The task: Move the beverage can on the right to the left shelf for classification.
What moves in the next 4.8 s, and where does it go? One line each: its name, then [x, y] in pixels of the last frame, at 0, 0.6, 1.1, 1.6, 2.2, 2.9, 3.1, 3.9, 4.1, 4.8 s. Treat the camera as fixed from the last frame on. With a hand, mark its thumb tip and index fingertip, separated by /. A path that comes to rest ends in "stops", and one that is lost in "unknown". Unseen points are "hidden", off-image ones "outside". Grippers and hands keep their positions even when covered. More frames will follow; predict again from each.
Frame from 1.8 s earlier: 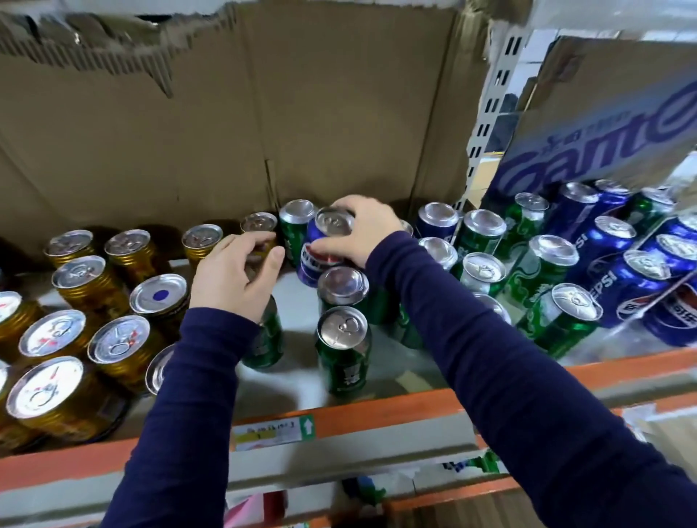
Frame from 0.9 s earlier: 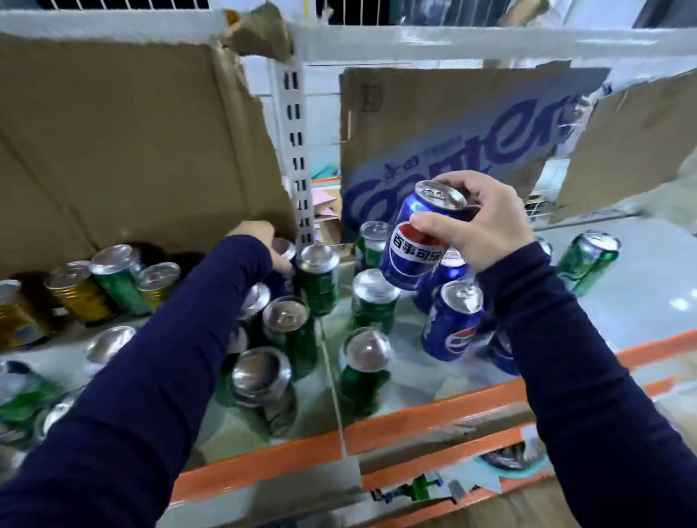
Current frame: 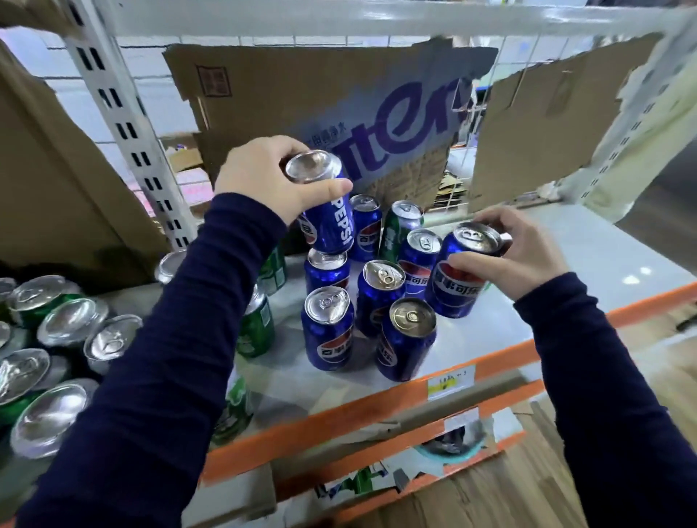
blue Pepsi can: [463, 272] [442, 309] stops
blue Pepsi can: [323, 204] [373, 233] [376, 250] stops
green Sprite can: [478, 259] [478, 259] [488, 253] [501, 208] [335, 225] outside outside stops
green Sprite can: [401, 229] [401, 229] [407, 219] [408, 199] [220, 252] outside outside outside outside outside
left hand: [356, 180]/[320, 169] [394, 239]/[374, 215] [434, 202]/[399, 189] [437, 194]/[406, 173] [211, 179]/[196, 197] outside outside outside [12, 295]/[1, 273] outside
right hand: [444, 264]/[465, 231] [497, 222]/[499, 226] [478, 255]/[487, 227] [487, 201]/[498, 176] [307, 202]/[310, 176] outside outside [38, 350]/[46, 327] [88, 328]/[96, 307] [143, 280]/[144, 268]

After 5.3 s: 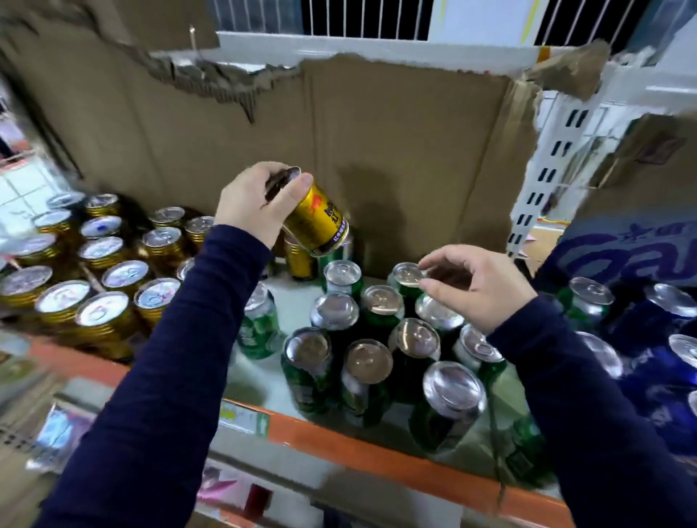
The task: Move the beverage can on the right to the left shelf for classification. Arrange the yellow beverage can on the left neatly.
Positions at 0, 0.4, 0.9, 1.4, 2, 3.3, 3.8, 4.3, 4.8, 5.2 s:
gold Red Bull can: [310, 212] [164, 197] [157, 209] [177, 226] [201, 252] [196, 256] [196, 256] [196, 256] [196, 256] hidden
gold Red Bull can: hidden hidden hidden hidden [104, 258] [104, 258] [104, 258] [104, 258] [96, 261] [93, 276]
gold Red Bull can: hidden hidden [37, 253] [37, 253] [37, 253] [37, 253] [37, 253] [37, 253] [37, 254] [49, 270]
left hand: [304, 173]/[293, 167] [154, 158]/[154, 155] [152, 185]/[160, 178] [170, 201]/[179, 195] [199, 240]/[211, 232] [313, 438]/[328, 404] [77, 344]/[101, 322] [34, 304]/[48, 264] [59, 248]/[70, 230] [69, 252]/[72, 258]
right hand: [420, 285]/[418, 272] [264, 261]/[269, 248] [197, 258]/[205, 249] [213, 259]/[219, 251] [251, 274]/[253, 263] [395, 502]/[394, 480] [115, 364]/[127, 350] [21, 315]/[77, 274] [68, 261]/[101, 233] [74, 238]/[90, 222]

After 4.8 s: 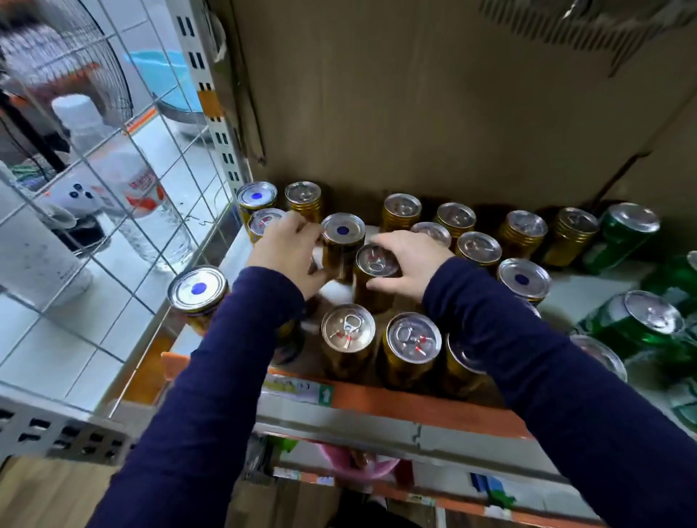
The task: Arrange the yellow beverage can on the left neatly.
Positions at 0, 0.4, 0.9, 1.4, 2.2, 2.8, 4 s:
gold Red Bull can: [342, 245] [342, 245] [348, 229] [338, 243] [348, 210] [352, 199] [352, 199]
gold Red Bull can: [430, 237] [430, 237] [430, 237] [430, 237] [430, 237] [430, 237] [389, 251]
gold Red Bull can: [265, 225] [265, 225] [265, 225] [265, 225] [265, 225] [265, 225] [307, 233]
gold Red Bull can: [376, 274] [390, 294] stops
gold Red Bull can: [296, 272] [305, 289] [297, 283] stops
left hand: [338, 264]/[320, 236] [341, 267]/[318, 271] [317, 190]/[284, 188] [307, 197]/[292, 182] [315, 212]/[303, 184] [299, 208]/[278, 201] [317, 238]/[316, 199]
right hand: [365, 281]/[369, 238] [361, 249]/[350, 225] [347, 238]/[331, 197] [358, 258]/[348, 217] [346, 216]/[357, 177] [384, 226]/[390, 191] [393, 258]/[390, 226]

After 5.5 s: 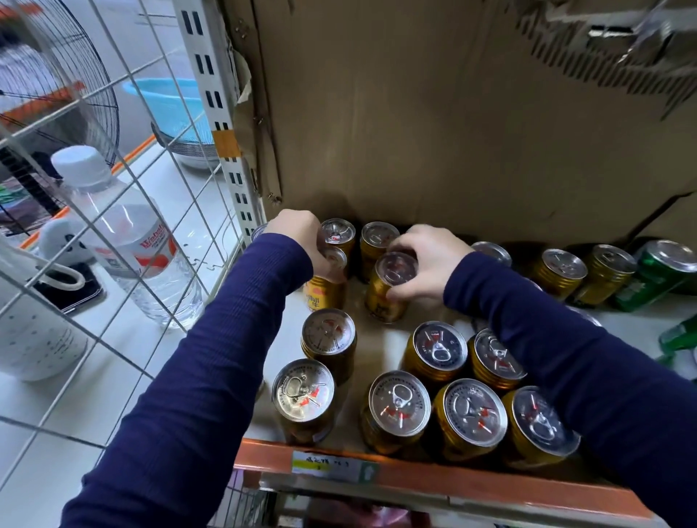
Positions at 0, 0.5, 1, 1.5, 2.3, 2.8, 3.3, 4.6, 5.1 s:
gold Red Bull can: hidden hidden [537, 304] [549, 308] [491, 274] [477, 264] [492, 256] stops
gold Red Bull can: [490, 256] [490, 256] [490, 256] [470, 292] [432, 296] [431, 287] [438, 292] hidden hidden
gold Red Bull can: [558, 273] [558, 273] hidden hidden hidden hidden [556, 281] [529, 280] [513, 264]
gold Red Bull can: [497, 360] [497, 360] [497, 360] [497, 360] [497, 360] [497, 360] [497, 360] [490, 330] [486, 313]
left hand: [346, 278]/[319, 248] [354, 273]/[313, 251] [483, 259]/[476, 236] [446, 292]/[477, 270] [438, 307]/[433, 271] [443, 290]/[429, 248] [473, 288]/[443, 256] [507, 334]/[507, 293] [510, 299]/[479, 279]
right hand: [379, 295]/[387, 253] [389, 275]/[406, 244] [518, 302]/[519, 256] [522, 315]/[503, 266] [476, 286]/[474, 240] [468, 272]/[473, 239] [556, 265]/[565, 244] [525, 282]/[535, 251] [525, 262]/[529, 239]

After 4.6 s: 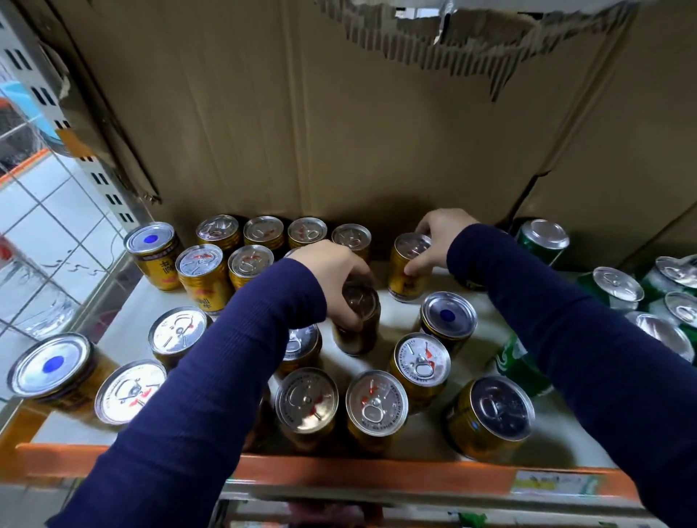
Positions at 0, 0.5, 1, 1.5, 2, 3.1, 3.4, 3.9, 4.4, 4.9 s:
gold Red Bull can: [409, 266] [391, 251] stops
gold Red Bull can: [355, 318] [352, 301] [352, 289] stops
gold Red Bull can: [300, 348] [300, 348] [300, 348] [300, 348] [303, 346] [320, 325] [324, 327] [329, 323] [405, 289] [407, 289]
gold Red Bull can: [445, 323] [445, 323] [446, 322] [437, 303] [431, 314] [434, 258] [434, 257] [437, 249] stops
left hand: [362, 321]/[374, 280] [372, 286]/[342, 267] [363, 290]/[363, 255] [346, 329]/[321, 317] [341, 336]/[325, 305] [336, 330]/[336, 288] [351, 316]/[322, 291] [339, 336]/[344, 287] [429, 293]/[402, 260] [442, 303]/[433, 258]
right hand: [399, 268]/[417, 237] [396, 248]/[405, 225] [432, 324]/[423, 300] [431, 283]/[433, 274] [422, 338]/[425, 289] [422, 265]/[440, 232] [426, 260]/[444, 227] [463, 292]/[466, 269] [469, 296]/[470, 284] [501, 247]/[494, 227]

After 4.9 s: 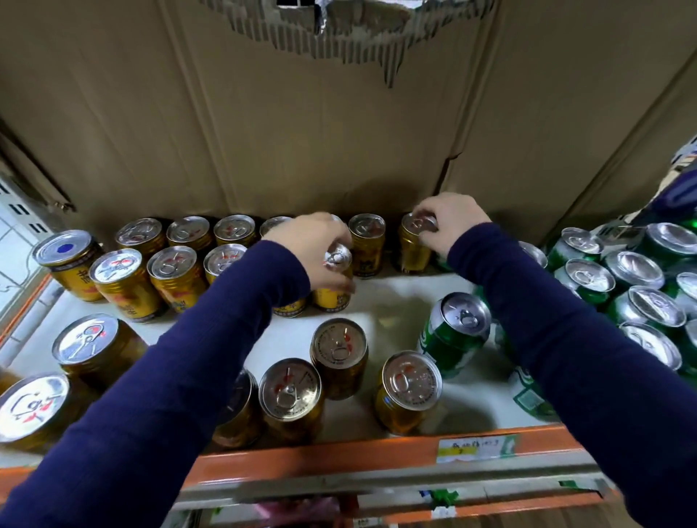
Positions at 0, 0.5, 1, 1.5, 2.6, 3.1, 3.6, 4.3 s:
gold Red Bull can: [415, 242] [408, 256] [403, 265] [375, 275] [377, 264] stops
gold Red Bull can: [339, 355] [339, 352] [320, 331] [318, 330] [18, 247] [49, 306] stops
gold Red Bull can: [72, 263] [72, 263] [72, 263] [72, 263] [72, 263] [72, 263] [81, 254] [77, 249]
left hand: [360, 288]/[353, 245] [351, 365]/[359, 314] [336, 339]/[342, 286] [333, 338]/[330, 288] [4, 243]/[22, 200] [37, 307]/[43, 268] [83, 250]/[63, 230] [89, 228]/[49, 237]
right hand: [420, 230]/[415, 212] [420, 262]/[396, 219] [390, 267]/[408, 232] [362, 284]/[382, 243] [213, 262]/[223, 241] [184, 252]/[197, 235] [179, 253]/[204, 245] [186, 252]/[207, 245]

